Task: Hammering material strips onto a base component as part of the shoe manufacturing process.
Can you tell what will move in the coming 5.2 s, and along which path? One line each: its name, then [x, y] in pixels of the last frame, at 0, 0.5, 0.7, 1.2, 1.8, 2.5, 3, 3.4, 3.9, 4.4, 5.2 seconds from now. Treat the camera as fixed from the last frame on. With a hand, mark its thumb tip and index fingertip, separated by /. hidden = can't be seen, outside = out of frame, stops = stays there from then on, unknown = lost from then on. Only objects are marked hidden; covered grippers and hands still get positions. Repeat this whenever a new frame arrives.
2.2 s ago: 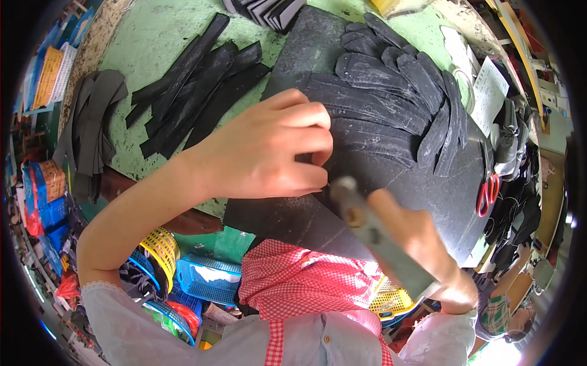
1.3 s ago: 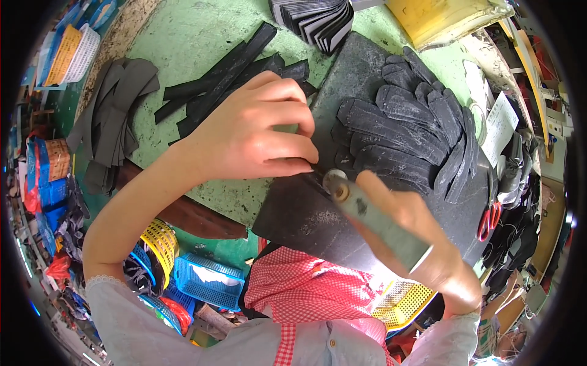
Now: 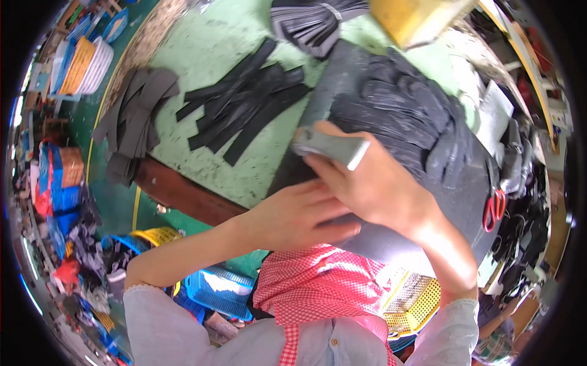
metal hammer with wooden handle: [332, 149] [479, 187] [468, 189] [462, 209] [415, 282] [400, 284] [409, 274] [413, 272] [407, 258] [403, 240] [411, 263]
black leather strip: [298, 171] [267, 113] stops
black leather strip: [385, 151] [385, 151] [385, 151] [386, 183] [360, 223] [364, 221] [369, 223] [364, 222] [352, 212] [341, 206] [341, 211]
left hand: [330, 228]/[345, 220] [358, 134]/[397, 124] [412, 155]/[435, 158] [350, 182]/[384, 174] [345, 234]/[376, 225] [362, 235]/[380, 229] [362, 236]/[377, 234] [356, 228]/[370, 226] [336, 219]/[354, 212] [324, 209]/[339, 205] [321, 212]/[337, 203]
right hand: [317, 155]/[315, 144] [460, 185]/[458, 176] [453, 188]/[451, 178] [445, 207]/[450, 199] [403, 273]/[409, 260] [392, 275]/[398, 266] [404, 266]/[410, 253] [402, 260]/[408, 249] [391, 254]/[397, 238] [385, 238]/[389, 223] [388, 256]/[397, 245]

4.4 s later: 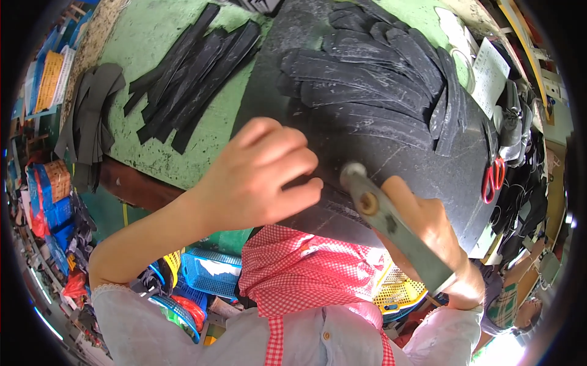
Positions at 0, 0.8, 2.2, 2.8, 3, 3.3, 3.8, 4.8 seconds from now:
metal hammer with wooden handle: [395, 227] [405, 256] [379, 252] [377, 239] [396, 233] [381, 231] [362, 216] [390, 207]
black leather strip: [316, 186] [313, 191] [339, 195] [326, 196] [322, 197] [310, 194] [287, 196] [285, 200]
left hand: [298, 191]/[313, 186] [294, 195]/[311, 184] [316, 191]/[330, 176] [301, 196]/[316, 189] [295, 199]/[311, 192] [285, 198]/[298, 191] [268, 196]/[279, 188] [277, 187]/[276, 182]
right hand: [372, 224]/[377, 206] [377, 246]/[387, 234] [356, 249]/[364, 233] [364, 224]/[371, 208] [361, 226]/[370, 208] [355, 224]/[361, 206] [341, 224]/[345, 199] [342, 211]/[354, 200]

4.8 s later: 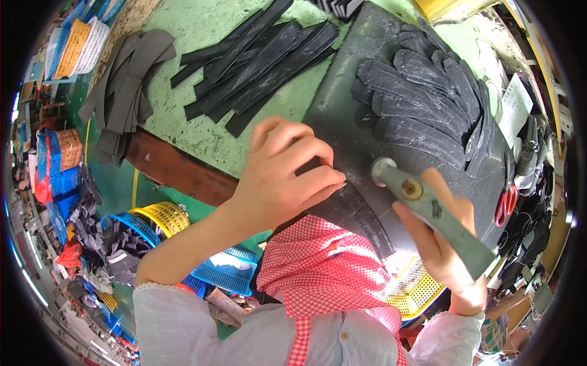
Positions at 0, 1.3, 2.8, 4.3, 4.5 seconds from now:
metal hammer with wooden handle: [435, 214] [392, 216] [451, 266] [420, 211] [411, 215]
black leather strip: [349, 197] [344, 207] [379, 207] [362, 181] [355, 181]
left hand: [329, 185]/[333, 179] [316, 197]/[320, 190] [379, 215]/[399, 215] [349, 183]/[356, 178] [340, 175]/[348, 171]
right hand: [392, 214]/[406, 205] [373, 219]/[377, 196] [424, 258]/[436, 250] [398, 216]/[410, 208] [392, 226]/[404, 205]

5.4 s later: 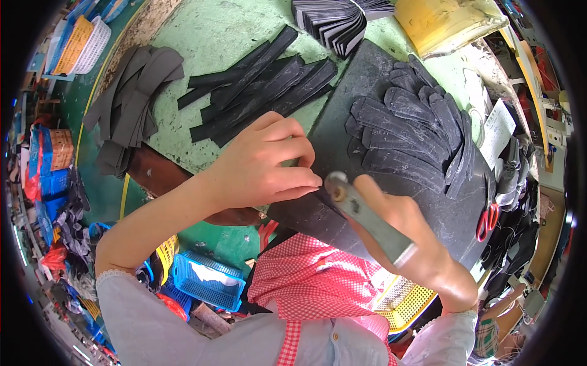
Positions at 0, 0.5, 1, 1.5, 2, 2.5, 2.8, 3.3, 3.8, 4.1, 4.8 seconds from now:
metal hammer with wooden handle: [369, 218] [388, 181] [469, 202] [405, 276] [416, 282] [407, 273] [399, 273] [393, 259] [426, 261] [393, 269] [385, 273]
black leather strip: [321, 196] [338, 198] [268, 100] stops
black leather strip: [404, 170] [404, 170] [405, 163] [368, 223] [373, 225] [367, 221] [366, 224] [353, 221] [352, 218] [357, 221] [358, 218]
left hand: [302, 190]/[313, 183] [337, 224]/[360, 216] [403, 183]/[422, 169] [360, 238]/[388, 227] [362, 238]/[379, 237] [358, 230]/[374, 226] [346, 224]/[365, 218] [333, 214]/[351, 207] [333, 211]/[359, 202] [347, 216]/[352, 209] [340, 218]/[358, 206]
right hand: [351, 217]/[356, 203] [365, 189]/[367, 174] [454, 197]/[455, 190] [399, 275]/[404, 257] [402, 271]/[410, 264] [400, 263]/[406, 255] [396, 260]/[403, 248] [386, 251]/[395, 238] [397, 258]/[406, 247] [384, 263]/[387, 251] [379, 263]/[385, 252]

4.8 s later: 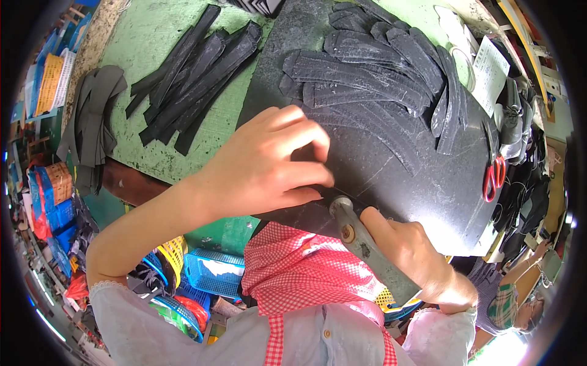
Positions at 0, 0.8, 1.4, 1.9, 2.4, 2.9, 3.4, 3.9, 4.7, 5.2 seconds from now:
metal hammer with wooden handle: [371, 254] [371, 233] [351, 224] [341, 210] [343, 200] [334, 204] [332, 189] [322, 197] [421, 177] [393, 260]
black leather strip: [326, 193] [310, 191] [284, 180] [268, 183] [263, 190] [261, 200] [269, 202] [268, 207] [338, 187] [355, 195]
left hand: [308, 196]/[323, 179] [293, 191]/[306, 180] [271, 182]/[282, 172] [262, 177]/[267, 168] [264, 185]/[269, 176] [263, 190]/[264, 179] [260, 193]/[261, 184] [262, 194]/[260, 188] [329, 223]/[341, 213] [342, 213]/[366, 201]
right hand: [363, 243]/[368, 229] [358, 230]/[367, 213] [336, 229]/[341, 198] [324, 208]/[327, 190] [313, 196]/[316, 181] [315, 197]/[313, 179] [299, 193]/[305, 176] [301, 196]/[306, 180] [383, 191]/[382, 178] [378, 262]/[391, 246]

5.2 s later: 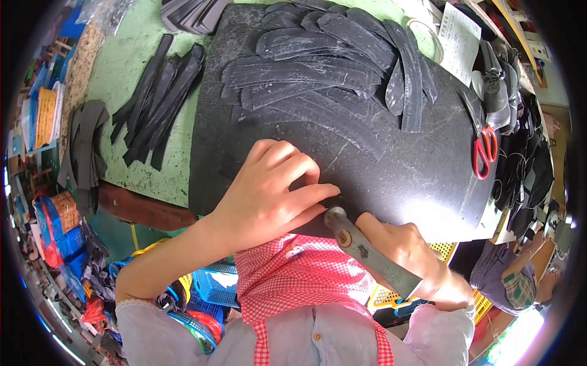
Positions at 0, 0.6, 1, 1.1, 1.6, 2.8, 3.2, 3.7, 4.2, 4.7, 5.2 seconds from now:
metal hammer with wooden handle: [371, 253] [411, 255] [397, 225] [391, 242] [363, 237] [301, 197] [281, 177] [451, 121] [444, 134] [372, 260] [378, 257]
black leather strip: [303, 189] [312, 198] [300, 191] [305, 200] [294, 191] [250, 176] [243, 176] [152, 96] stops
black leather strip: hidden hidden hidden hidden hidden hidden hidden [254, 120] [304, 195] stops
left hand: [310, 210]/[330, 195] [310, 210]/[328, 205] [302, 208]/[316, 200] [299, 211]/[313, 202] [278, 200]/[290, 191] [226, 173]/[231, 162] [272, 241]/[288, 221] [230, 114]/[238, 86] [304, 203]/[314, 196] [309, 211]/[328, 200] [311, 208]/[327, 201]
right hand: [354, 257]/[366, 239] [374, 246]/[386, 227] [373, 235]/[379, 214] [368, 238]/[373, 218] [344, 234]/[349, 215] [286, 196]/[276, 176] [252, 181]/[249, 169] [421, 124]/[417, 112] [415, 138]/[421, 131] [364, 248]/[368, 238] [363, 251]/[369, 240]

